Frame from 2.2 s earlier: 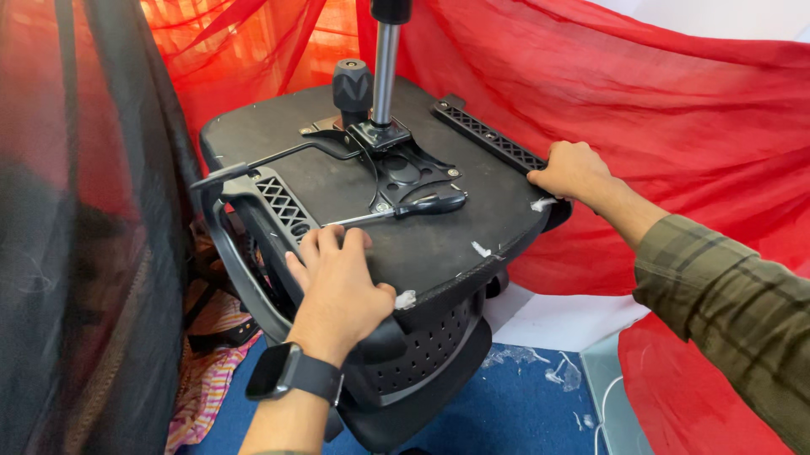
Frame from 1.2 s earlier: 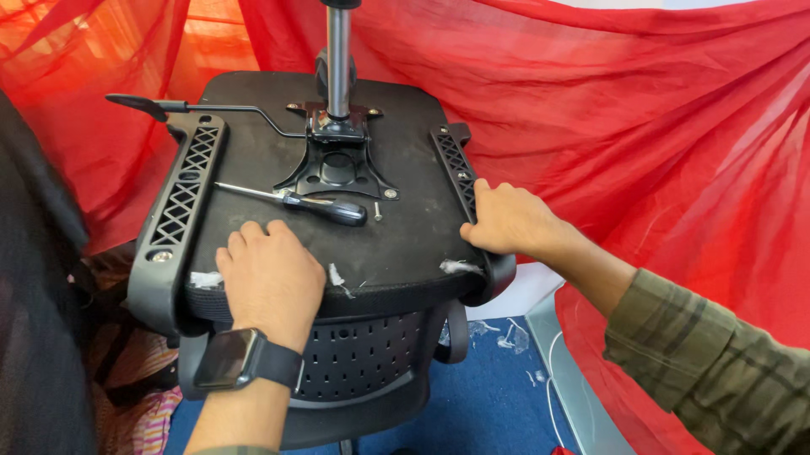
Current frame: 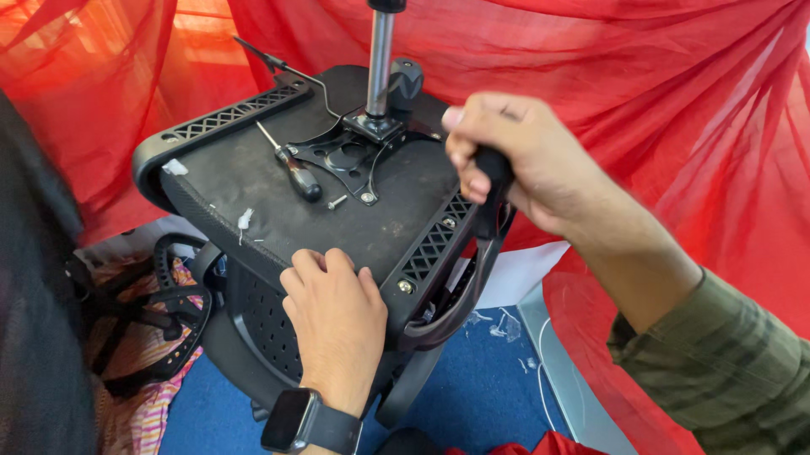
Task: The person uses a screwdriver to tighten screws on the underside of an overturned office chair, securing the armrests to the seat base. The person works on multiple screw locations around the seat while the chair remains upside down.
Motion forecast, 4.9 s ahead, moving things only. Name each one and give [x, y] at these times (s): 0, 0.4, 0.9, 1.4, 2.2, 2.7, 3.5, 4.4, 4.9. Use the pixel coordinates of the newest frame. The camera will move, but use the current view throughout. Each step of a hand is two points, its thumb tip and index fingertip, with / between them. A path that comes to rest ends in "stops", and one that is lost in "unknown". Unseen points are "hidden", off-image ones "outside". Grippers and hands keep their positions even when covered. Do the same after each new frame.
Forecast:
black office chair with lattice armrests and chrome gas lift: [332, 200] [339, 202] [337, 209] [335, 208] [338, 215] stops
large screwdriver with black ribbed handle: [489, 202] [479, 190] [472, 203] [473, 198] [440, 219] [460, 205] [449, 211] [440, 214] [451, 218]
left hand: [368, 271]/[346, 270] [380, 283]/[338, 320] [392, 287]/[402, 306] [391, 287]/[398, 309] [397, 290]/[403, 307] [399, 288]/[392, 317] [400, 289]/[373, 326] [400, 286]/[366, 321] [398, 286]/[358, 321]
right hand: [456, 114]/[474, 148] [507, 79]/[506, 131] [486, 102]/[493, 149] [490, 96]/[496, 146] [439, 197]/[433, 178] [428, 171]/[472, 138] [436, 179]/[471, 166] [444, 190]/[429, 154] [430, 200]/[464, 168]

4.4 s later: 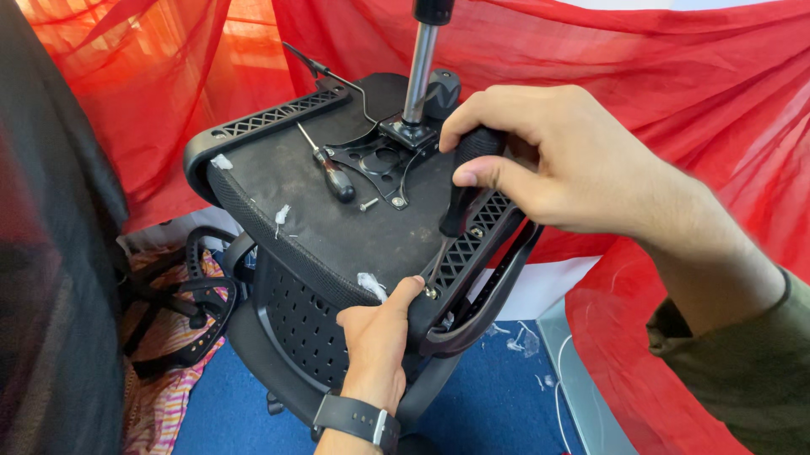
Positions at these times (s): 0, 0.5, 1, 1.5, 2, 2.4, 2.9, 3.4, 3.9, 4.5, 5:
large screwdriver with black ribbed handle: [461, 200] [471, 206] [471, 200] [473, 202] [461, 200] [464, 204] [463, 197] [478, 208] [469, 209] [469, 203] [472, 201]
left hand: [415, 276]/[379, 310] [413, 276]/[372, 310] [413, 274]/[371, 308] [412, 273]/[369, 309] [411, 274]/[365, 308] [414, 273]/[367, 310] [412, 278]/[419, 302] [422, 277]/[378, 314] [421, 277]/[388, 312] [425, 279]/[378, 310] [429, 279]/[380, 311]
right hand: [466, 177]/[454, 143] [452, 187]/[485, 161] [461, 179]/[470, 144] [467, 177]/[477, 134] [456, 175]/[460, 142] [439, 184]/[476, 153] [476, 173]/[453, 140] [461, 190]/[488, 163] [470, 191]/[474, 152] [456, 173]/[474, 148] [477, 166]/[460, 143]

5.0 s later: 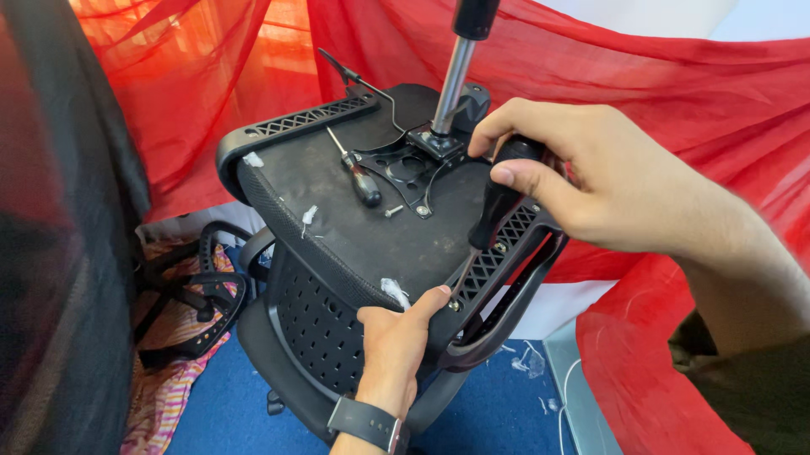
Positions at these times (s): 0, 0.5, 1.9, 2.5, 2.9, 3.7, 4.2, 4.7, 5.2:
large screwdriver with black ribbed handle: [494, 211] [526, 194] [524, 202] [524, 205] [519, 202] [489, 211] [460, 214] [442, 213] [436, 214]
left hand: [441, 286]/[390, 314] [460, 284]/[381, 308] [456, 289]/[376, 317] [456, 290]/[380, 319] [455, 285]/[367, 310] [430, 287]/[384, 315] [391, 291]/[387, 321] [384, 284]/[370, 311] [381, 284]/[376, 315]
right hand: [501, 177]/[486, 153] [539, 162]/[541, 154] [540, 166]/[532, 160] [529, 181]/[544, 168] [550, 161]/[513, 152] [495, 180]/[495, 160] [478, 192]/[478, 163] [464, 196]/[460, 156] [445, 201]/[439, 148]

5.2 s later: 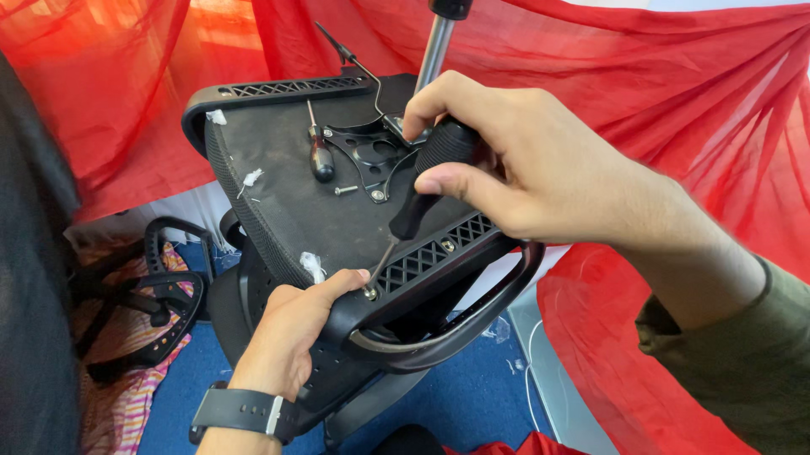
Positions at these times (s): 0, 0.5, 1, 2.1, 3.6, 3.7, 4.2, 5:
left hand: [358, 276]/[354, 307] [359, 276]/[350, 303] [358, 274]/[347, 304] [356, 273]/[343, 299] [353, 281]/[357, 302] [352, 280]/[357, 303] [351, 281]/[356, 305] [340, 281]/[343, 307]
right hand: [428, 187]/[419, 130] [440, 174]/[433, 154] [433, 194]/[411, 151] [429, 176]/[412, 123] [409, 165]/[413, 135] [426, 176]/[410, 138] [435, 160]/[425, 133] [440, 180]/[435, 147]

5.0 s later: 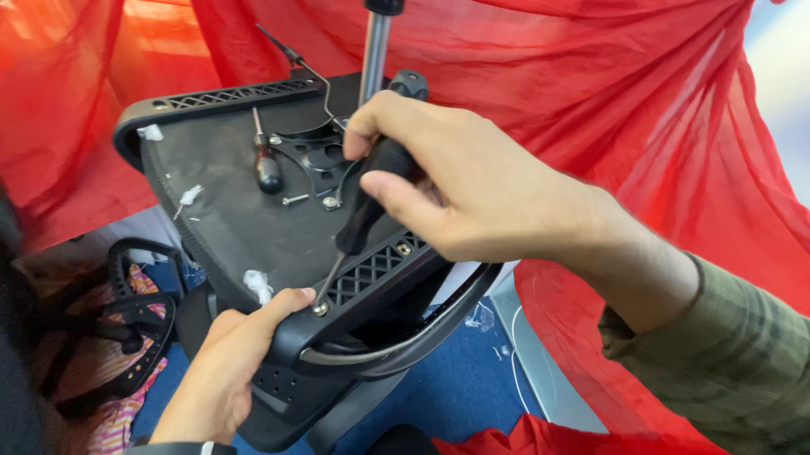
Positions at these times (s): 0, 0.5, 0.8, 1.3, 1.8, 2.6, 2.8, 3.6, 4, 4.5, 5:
black office chair with lattice armrests and chrome gas lift: [308, 205] [319, 204] [320, 205] [322, 205] [319, 203] [319, 201] [313, 201] [319, 205] [317, 207] [320, 209] [326, 212]
large screwdriver with black ribbed handle: [367, 210] [376, 217] [366, 210] [340, 216] [344, 213] [338, 209] [341, 207] [532, 139] [528, 162] [518, 180] [522, 187]
left hand: [303, 297]/[312, 323] [296, 298]/[286, 320] [295, 299]/[287, 323] [296, 301]/[296, 312] [299, 295]/[300, 313] [305, 293]/[305, 321] [301, 293]/[302, 313] [262, 288]/[251, 304] [234, 291]/[191, 317] [425, 289]/[404, 234] [412, 287]/[414, 238]
right hand: [384, 192]/[377, 158] [369, 229]/[369, 175] [340, 240]/[348, 157] [292, 237]/[324, 155] [344, 227]/[331, 163] [309, 194]/[342, 138] [314, 191]/[343, 133] [542, 126]/[551, 94] [536, 157]/[540, 127] [539, 182]/[523, 159] [548, 189]/[533, 169]

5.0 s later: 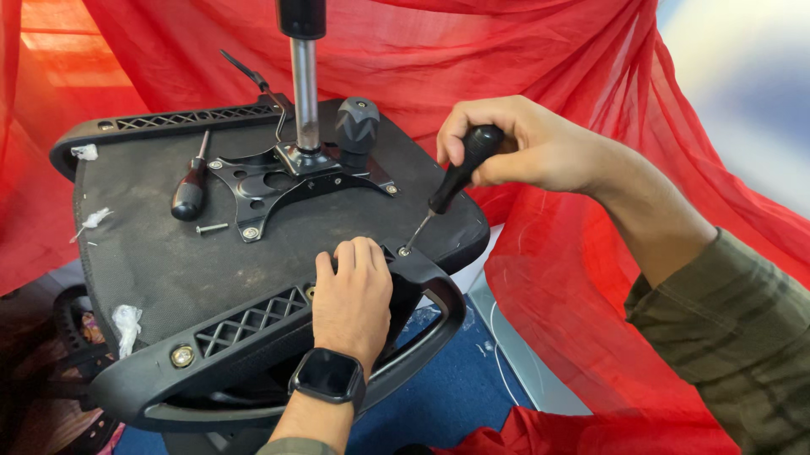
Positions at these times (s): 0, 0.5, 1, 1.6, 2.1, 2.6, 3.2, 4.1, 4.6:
large screwdriver with black ribbed handle: [453, 182] [441, 174] [437, 168] [440, 167] [446, 171] [444, 166] [441, 164] [451, 171] [451, 173]
left hand: [367, 294]/[362, 244] [373, 301]/[363, 246] [417, 282]/[409, 307] [380, 261]/[383, 267] [379, 260]/[379, 267] [381, 261]/[384, 269] [382, 261]/[388, 268] stops
right hand: [478, 181]/[460, 164] [424, 151]/[464, 133] [437, 152]/[439, 126] [451, 159]/[439, 133] [481, 166]/[449, 157] [457, 156]/[440, 142] [445, 149]/[440, 129] [479, 170]/[452, 156] [480, 170]/[450, 156]

